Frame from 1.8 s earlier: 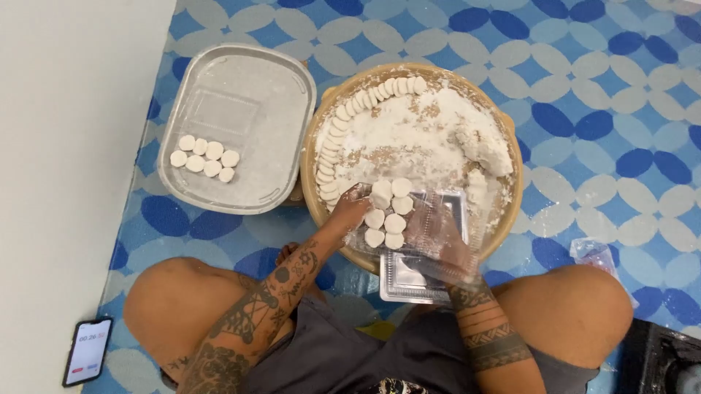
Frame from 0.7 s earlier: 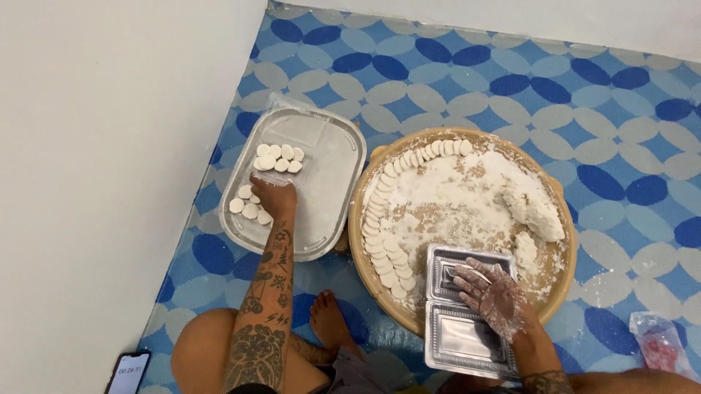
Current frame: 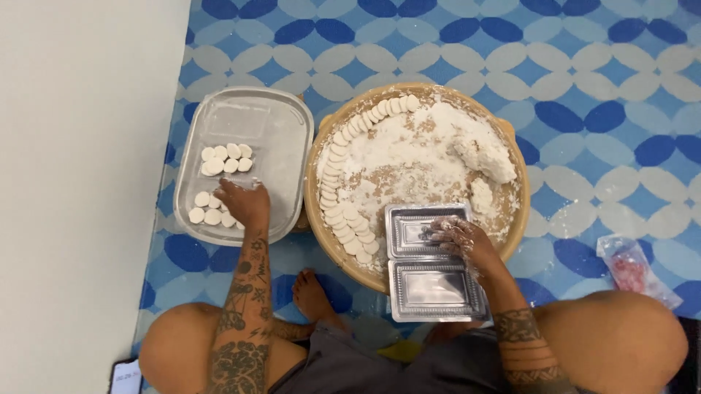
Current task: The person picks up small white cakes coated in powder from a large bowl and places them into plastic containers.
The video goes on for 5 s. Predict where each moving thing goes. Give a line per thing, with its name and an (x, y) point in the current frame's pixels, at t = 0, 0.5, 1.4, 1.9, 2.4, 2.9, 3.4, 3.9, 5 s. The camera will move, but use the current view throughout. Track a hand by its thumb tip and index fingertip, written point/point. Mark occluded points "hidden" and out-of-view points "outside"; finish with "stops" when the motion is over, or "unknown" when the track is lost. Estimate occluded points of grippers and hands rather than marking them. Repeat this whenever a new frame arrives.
left hand: (260, 183)/(228, 178) (347, 224)/(348, 204) (373, 228)/(377, 224) (405, 211)/(406, 198) (415, 207)/(413, 203) (393, 224)/(403, 211) (410, 217)/(408, 208) (414, 220)/(411, 214) (390, 234)/(399, 226)
right hand: (448, 227)/(439, 220) (438, 242)/(433, 236) (403, 243)/(402, 218) (428, 209)/(421, 206) (449, 201)/(446, 197) (447, 212)/(446, 200) (435, 219)/(435, 208) (427, 217)/(425, 214) (421, 227)/(429, 223)

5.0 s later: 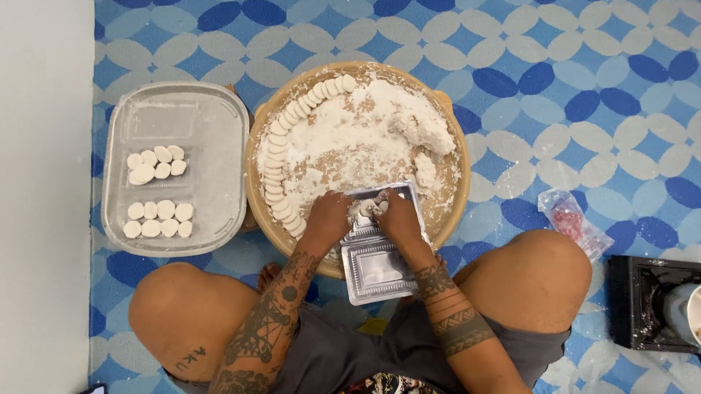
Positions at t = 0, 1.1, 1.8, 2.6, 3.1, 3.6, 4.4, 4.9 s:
small round white cake: hidden hidden (357, 195) (355, 192) (356, 192) (370, 197) (378, 200) (401, 190)
left hand: (343, 222)/(351, 212) (358, 214)/(362, 200) (356, 205)/(355, 197) (359, 200)/(354, 192) (358, 199)/(354, 196) (362, 207)/(361, 205) (370, 211)/(366, 211) (361, 219)/(360, 209)
right hand: (372, 210)/(379, 205) (376, 218)/(375, 193) (393, 195)/(394, 189) (387, 211)/(391, 204) (392, 223)/(391, 215) (386, 204)/(382, 198) (385, 200)/(382, 201) (409, 194)/(416, 187)

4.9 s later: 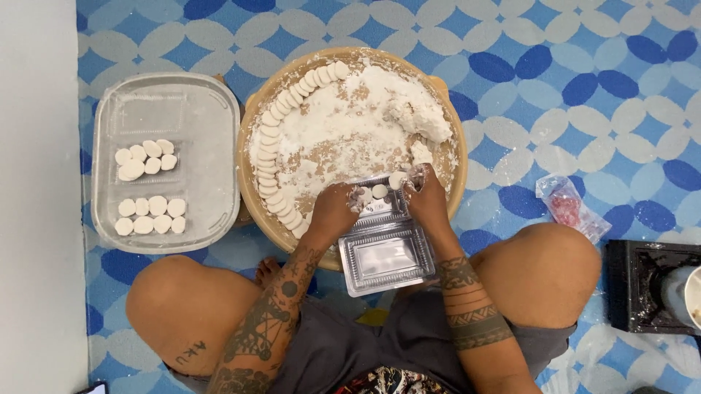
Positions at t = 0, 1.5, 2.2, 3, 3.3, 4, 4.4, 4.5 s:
small round white cake: hidden hidden hidden (344, 183) (350, 187) (363, 195) (356, 204) (357, 205)
left hand: (357, 210)/(356, 200) (348, 239)/(336, 212) (294, 214)/(299, 208) (338, 190)/(339, 182) (368, 193)/(347, 186) (352, 199)/(351, 199) (347, 205)/(346, 205) (347, 205)/(346, 205)
right hand: (406, 184)/(413, 176) (404, 225)/(415, 211) (365, 215)/(363, 208) (354, 185)/(349, 184) (374, 187)/(367, 187) (366, 202)/(361, 198) (363, 212)/(363, 191) (365, 209)/(364, 191)

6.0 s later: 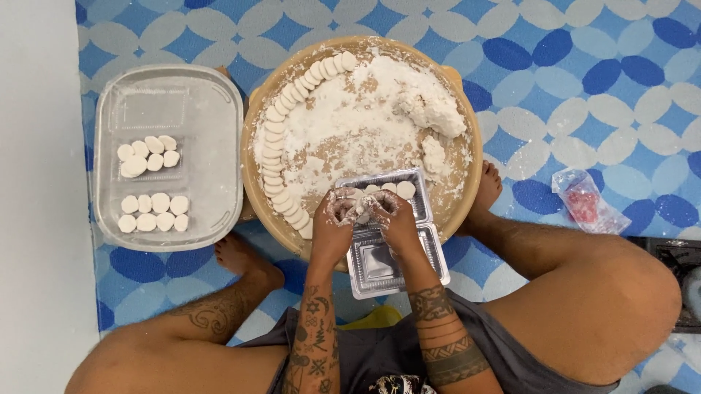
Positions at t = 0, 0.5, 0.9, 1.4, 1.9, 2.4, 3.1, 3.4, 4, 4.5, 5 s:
small round white cake: (360, 204) (378, 197) (373, 200) (377, 209) stops
small round white cake: hidden hidden hidden hidden hidden (334, 211) (389, 199) (395, 201) (395, 194) (391, 196) (393, 200)
left hand: (362, 214)/(357, 203) (371, 209)/(367, 194) (363, 206)/(357, 190) (314, 241)/(316, 228) (315, 241)/(314, 230) (335, 224)/(329, 206) (387, 207)/(380, 200) (381, 212)/(379, 206) (378, 213)/(376, 207) (379, 209)/(377, 205) (304, 221)/(301, 206)
right hand: (371, 209)/(367, 207) (389, 200)/(387, 187) (387, 205)/(390, 191) (379, 209)/(382, 202) (376, 218)/(384, 203) (379, 213)/(384, 205) (396, 200)/(395, 195) (397, 197)/(397, 192) (394, 199)/(401, 183) (391, 201)/(399, 187) (396, 204)/(397, 193)

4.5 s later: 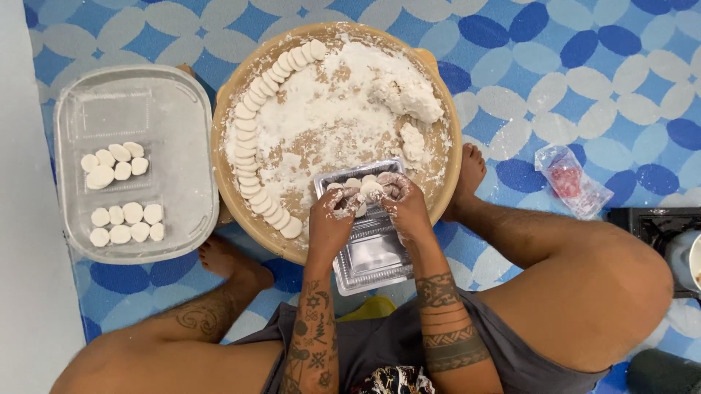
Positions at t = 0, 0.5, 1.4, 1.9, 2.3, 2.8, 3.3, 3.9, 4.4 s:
small round white cake: (370, 189) (374, 194) (369, 204) stops
small round white cake: hidden hidden hidden hidden hidden hidden (300, 211) (310, 205) (338, 206)
left hand: (358, 204)/(357, 200) (284, 221)/(281, 206) (292, 243)/(282, 220) (289, 243)/(289, 212) (287, 243)/(288, 213) (288, 242)/(289, 215) (287, 217)/(284, 209) (297, 223)/(285, 202) (334, 203)/(331, 205)
right hand: (370, 195)/(378, 180) (377, 198)/(377, 186) (375, 202)/(374, 193) (372, 204)/(374, 194) (369, 202)/(372, 192) (374, 201)/(375, 191) (356, 212)/(356, 197) (321, 217)/(321, 204) (350, 199)/(344, 198)

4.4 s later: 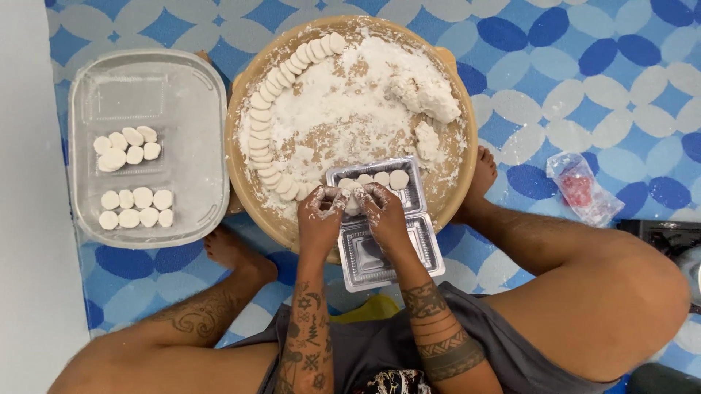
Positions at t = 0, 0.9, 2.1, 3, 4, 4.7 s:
clear plastic clamshell container: (383, 221) (383, 221) (381, 220) (380, 220) (373, 208) (337, 180)
small round white cake: (347, 185) (347, 185) (347, 185) (347, 185) (336, 160) (300, 127)
small round white cake: (365, 181) (365, 181) (365, 181) (365, 181) (359, 159) (326, 124)
small round white cake: (381, 178) (381, 178) (381, 178) (381, 178) (381, 156) (351, 121)
small round white cake: (399, 178) (399, 178) (399, 178) (399, 178) (403, 158) (375, 123)
small round white cake: (352, 206) (352, 206) (352, 206) (352, 206) (338, 184) (305, 154)
small round white cake: (368, 204) (368, 204) (368, 204) (368, 204) (357, 186) (325, 155)
small round white cake: (379, 199) (379, 199) (379, 199) (379, 199) (374, 184) (344, 153)
small round white cake: (350, 200) (404, 196) (402, 191) (401, 197) (399, 183) (371, 150)
left hand: (346, 197)/(342, 199) (398, 201)/(386, 183) (338, 202)/(323, 175) (338, 201)/(319, 184) (343, 202)/(317, 182) (316, 167)/(307, 152)
right hand: (362, 194)/(356, 193) (410, 188)/(411, 177) (411, 196)/(421, 184) (415, 196)/(431, 178) (406, 189)/(409, 167) (371, 159)/(378, 142)

